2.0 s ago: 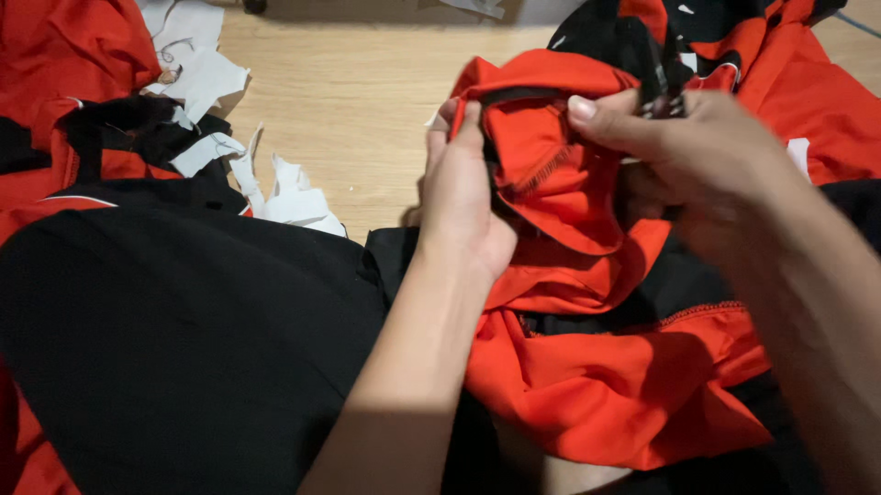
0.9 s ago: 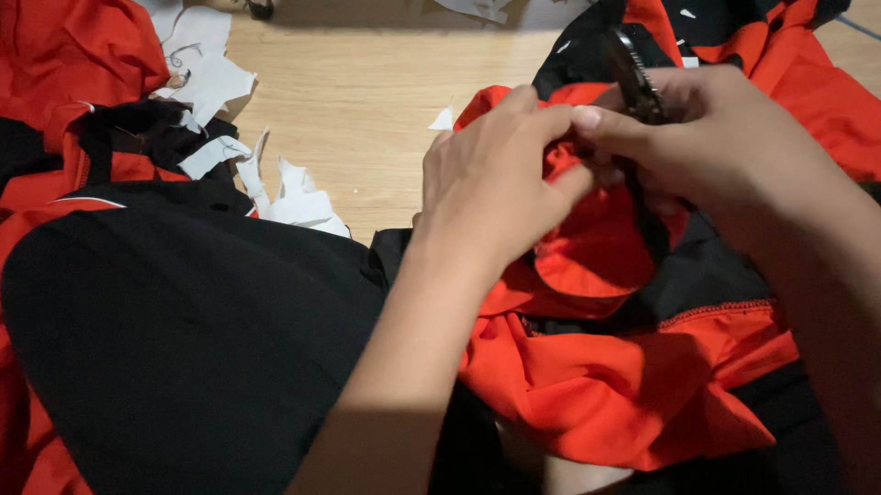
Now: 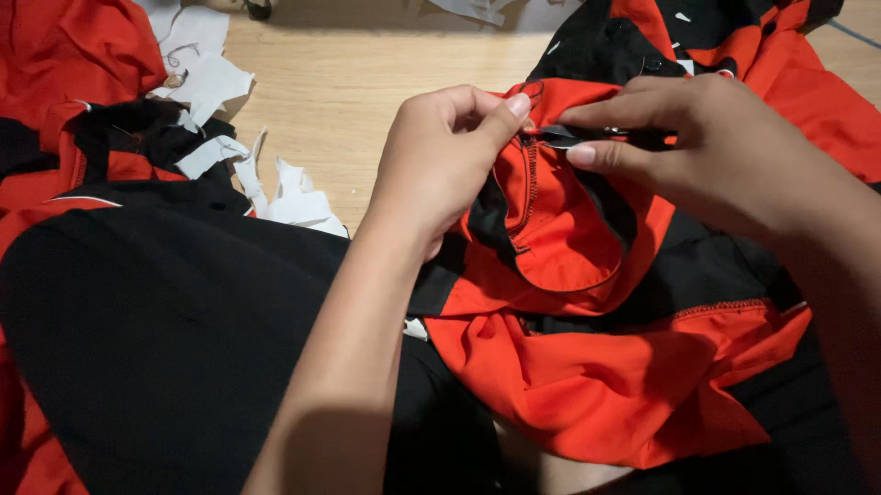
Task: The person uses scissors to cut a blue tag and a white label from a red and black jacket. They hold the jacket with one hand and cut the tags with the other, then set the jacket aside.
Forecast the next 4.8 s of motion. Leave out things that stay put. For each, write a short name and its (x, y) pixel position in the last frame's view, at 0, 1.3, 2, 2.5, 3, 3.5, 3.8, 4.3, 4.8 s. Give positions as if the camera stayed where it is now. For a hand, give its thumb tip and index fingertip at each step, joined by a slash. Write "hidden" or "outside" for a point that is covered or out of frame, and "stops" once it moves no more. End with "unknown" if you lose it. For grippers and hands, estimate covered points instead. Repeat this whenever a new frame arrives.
red and black jacket: (599, 282) (596, 284) (594, 283) (593, 283) (587, 286) (583, 279) (575, 275) (563, 267) (580, 256)
small black thread scissors: (592, 136) (566, 127) (576, 109) (673, 43) (575, 122) (672, 68) (605, 112) (654, 159) (720, 144)
left hand: (526, 100)/(526, 132) (522, 79)/(526, 97) (525, 74)/(515, 76) (400, 126)/(320, 27) (511, 170)/(507, 127) (428, 109)/(446, 116) (464, 156)/(438, 110) (308, 151)/(280, 55) (547, 208)/(496, 129)
right hand: (576, 156)/(556, 119) (563, 139)/(534, 108) (523, 122)/(512, 85) (605, 73)/(618, 84) (518, 161)/(521, 143) (625, 74)/(608, 85) (503, 134)/(503, 134) (619, 170)/(626, 157) (663, 164)/(665, 157)

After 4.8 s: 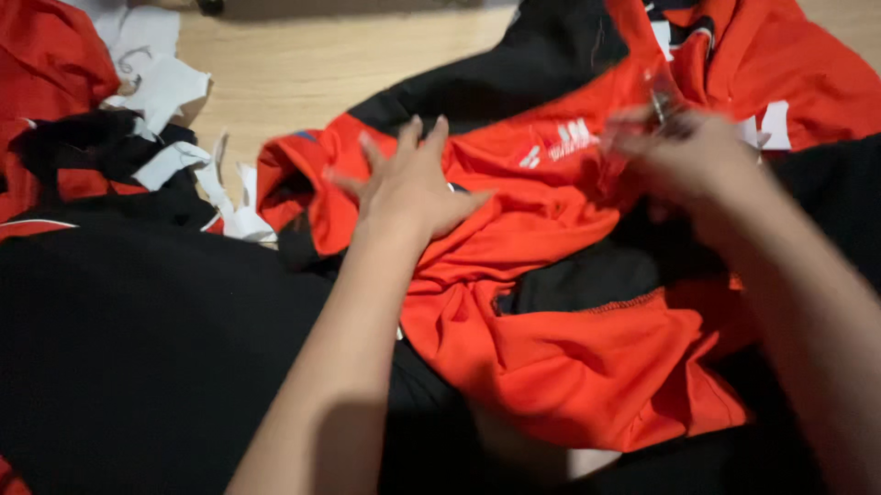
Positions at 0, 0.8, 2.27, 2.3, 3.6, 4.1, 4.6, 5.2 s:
red and black jacket: (537, 241) (528, 237) (513, 239) (513, 240) (506, 247) (505, 243) (506, 243) (509, 249)
small black thread scissors: (662, 110) (557, 158) (539, 161) (539, 161) (522, 171) (510, 176) (525, 163) (528, 164)
left hand: (498, 195)/(439, 117) (532, 166)/(513, 171) (510, 164)/(504, 160) (510, 164)/(503, 159) (466, 149)/(470, 159) (466, 144)/(470, 154) (495, 166)/(497, 167) (512, 177)/(494, 165)
right hand: (609, 136)/(611, 128) (573, 175)/(564, 150) (556, 171)/(538, 142) (554, 171)/(535, 142) (546, 169)/(518, 151) (539, 180)/(504, 169) (545, 168)/(522, 149) (553, 178)/(531, 150)

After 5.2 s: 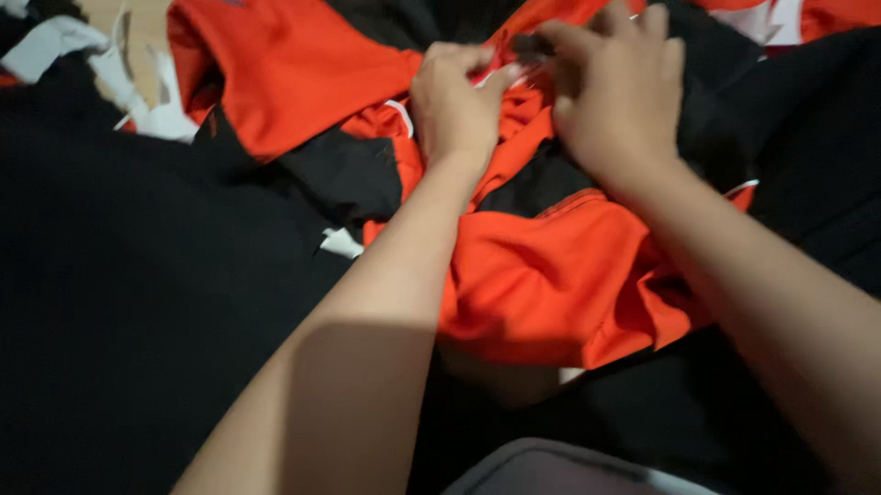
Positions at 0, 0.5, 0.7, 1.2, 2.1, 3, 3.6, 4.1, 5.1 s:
red and black jacket: (502, 158) (507, 163) (508, 154) (507, 161) (509, 157) (520, 166) (516, 167) (509, 168) (499, 157)
small black thread scissors: (534, 48) (526, 50) (518, 54) (550, 21) (614, 39) (593, 48) (586, 54) (603, 17) (524, 68)
left hand: (513, 69)/(492, 54) (483, 47)/(485, 55) (481, 43)/(488, 47) (466, 30)/(476, 37) (531, 57)/(535, 67) (556, 52)/(546, 69) (562, 63)/(553, 44) (519, 101)/(513, 101) (476, 48)/(466, 39)
right hand: (562, 69)/(539, 30) (550, 65)/(524, 31) (535, 69)/(514, 34) (579, 47)/(541, 6) (648, 38)/(611, 17) (631, 42)/(592, 26) (622, 47)/(581, 38) (631, 38)/outside (544, 78)/(521, 50)

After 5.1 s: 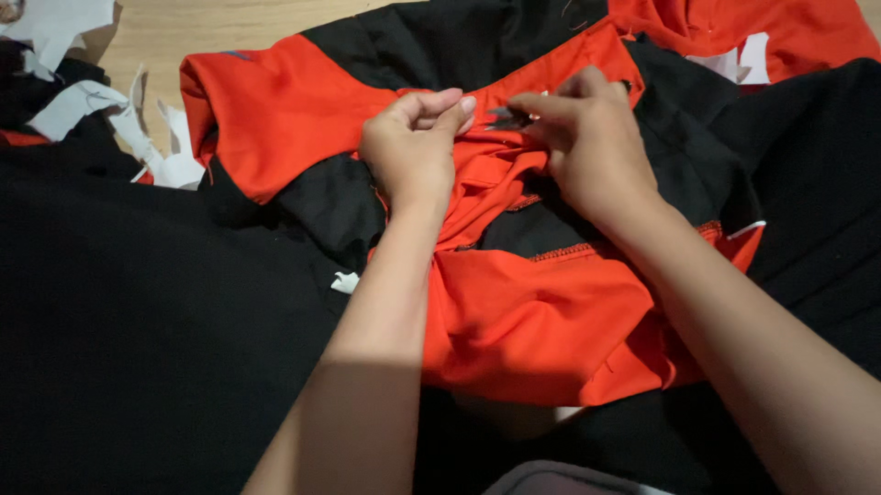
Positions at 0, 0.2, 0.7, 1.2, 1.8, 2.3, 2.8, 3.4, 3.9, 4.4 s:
small black thread scissors: (515, 118) (509, 126) (513, 123) (518, 129) (542, 119) (559, 99) (550, 102) (548, 102) (556, 93) (555, 96)
left hand: (469, 102)/(460, 94) (471, 99)/(460, 94) (480, 96)/(465, 89) (471, 95)/(460, 89) (466, 93)/(453, 88) (450, 103)/(455, 100) (458, 92)/(454, 102) (435, 68)/(433, 81) (475, 102)/(469, 67) (509, 142)/(488, 117)
right hand: (534, 126)/(512, 102) (534, 128)/(508, 104) (538, 131)/(511, 104) (536, 134)/(516, 107) (545, 118)/(518, 100) (552, 105)/(546, 73) (549, 108)/(541, 75) (545, 109)/(541, 78) (559, 100)/(554, 71) (560, 104)/(550, 71)

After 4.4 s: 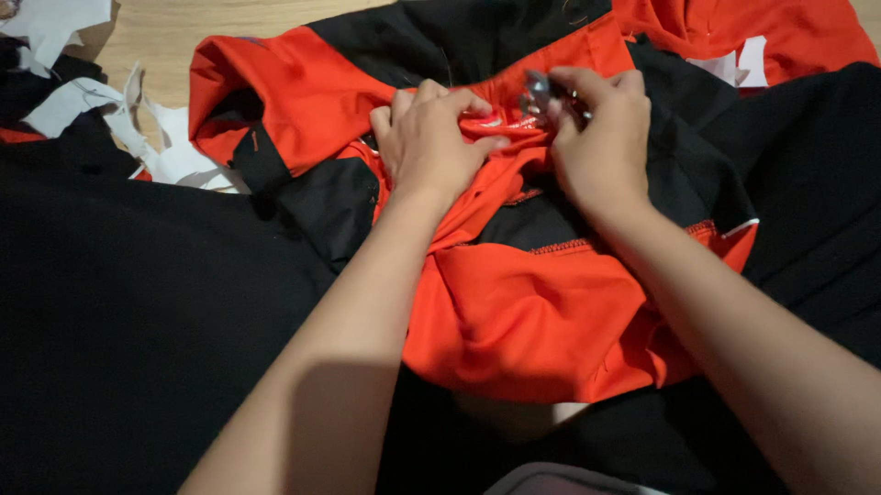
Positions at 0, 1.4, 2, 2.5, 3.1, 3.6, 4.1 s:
small black thread scissors: (556, 95) (538, 137) (664, 63) (646, 63) (607, 59) (624, 52) (609, 49)
left hand: (509, 141)/(489, 116) (499, 177)/(442, 71) (443, 100)/(432, 11) (551, 37)/outside outside/(538, 6) outside (543, 47)/(523, 52)
right hand: (561, 103)/(552, 70) (527, 175)/(518, 127) (639, 50)/(637, 45) (612, 68)/(608, 80) (597, 77)/(609, 45) (606, 70)/(628, 44) (571, 69)/(540, 75)

